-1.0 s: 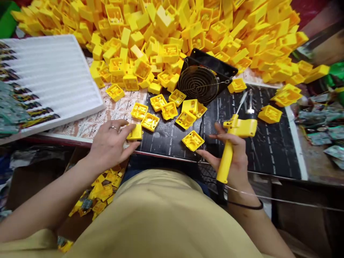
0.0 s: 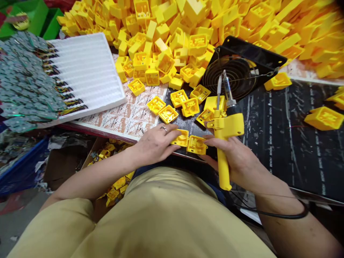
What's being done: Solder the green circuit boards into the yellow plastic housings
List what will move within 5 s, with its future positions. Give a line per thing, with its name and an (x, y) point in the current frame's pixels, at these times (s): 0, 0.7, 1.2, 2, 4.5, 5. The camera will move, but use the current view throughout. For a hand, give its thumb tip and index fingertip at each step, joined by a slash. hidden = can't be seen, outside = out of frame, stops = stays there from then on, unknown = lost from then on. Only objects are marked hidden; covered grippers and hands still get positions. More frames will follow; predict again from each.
yellow soldering gun: (225, 133) (210, 128) (204, 123) (226, 121) hidden hidden
yellow plastic housing: (197, 145) (197, 144) (199, 142) (204, 138) (204, 141) (204, 141)
yellow plastic housing: (168, 114) (165, 134) (168, 135) stops
yellow plastic housing: (156, 105) (156, 105) (145, 115) (153, 128) (153, 132) (153, 132)
left hand: (179, 146)/(180, 132) (156, 137)/(172, 128) (151, 120)/(148, 108) (154, 137)/(153, 116) unknown
right hand: (204, 153)/(203, 143) (190, 154)/(192, 140) (187, 144)/(185, 134) (197, 152)/(203, 130) unknown

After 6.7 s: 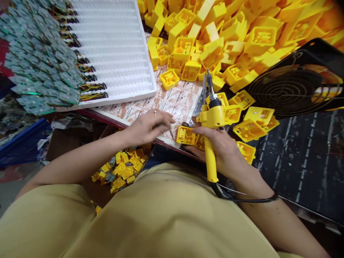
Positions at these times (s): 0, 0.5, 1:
yellow soldering gun: (212, 123) (263, 137) (252, 157)
left hand: (168, 124)/(168, 127) (174, 127)/(176, 127) (180, 124)/(178, 125)
right hand: (189, 145)/(193, 132) (214, 151)/(223, 139) (248, 168)/(271, 150)

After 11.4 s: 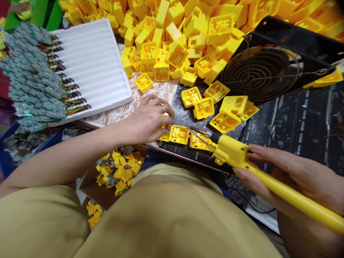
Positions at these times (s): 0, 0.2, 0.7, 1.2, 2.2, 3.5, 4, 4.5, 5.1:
yellow soldering gun: (234, 154) (233, 154) (224, 156) (219, 157) (234, 155) (205, 114) (214, 116) (227, 158) (209, 153)
yellow plastic housing: (164, 134) (160, 142) stops
left hand: (169, 129)/(166, 132) (169, 125)/(169, 128) (173, 126)/(171, 129) (173, 125)/(170, 129) (158, 133)/(159, 141) (168, 131)/(170, 133) (168, 128)/(168, 131) stops
right hand: (233, 164)/(247, 145) (234, 164)/(252, 142) (225, 170)/(237, 160) (225, 170)/(234, 169) (234, 168)/(253, 148) (182, 142)/(183, 128) (187, 141)/(190, 132) (236, 173)/(238, 145) (213, 167)/(224, 167)

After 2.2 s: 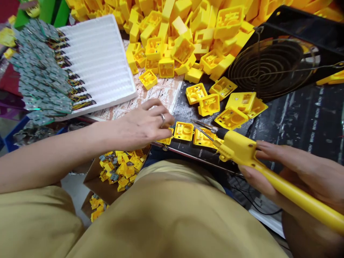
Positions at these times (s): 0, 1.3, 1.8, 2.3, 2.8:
yellow soldering gun: (240, 151) (211, 109) (221, 111) (233, 153) (214, 149)
left hand: (162, 128)/(163, 137) (171, 127)/(173, 129) (172, 125)/(171, 127) stops
right hand: (240, 166)/(262, 144) (185, 139)/(188, 123) (191, 137)/(195, 127) (243, 169)/(246, 140) (218, 163)/(229, 164)

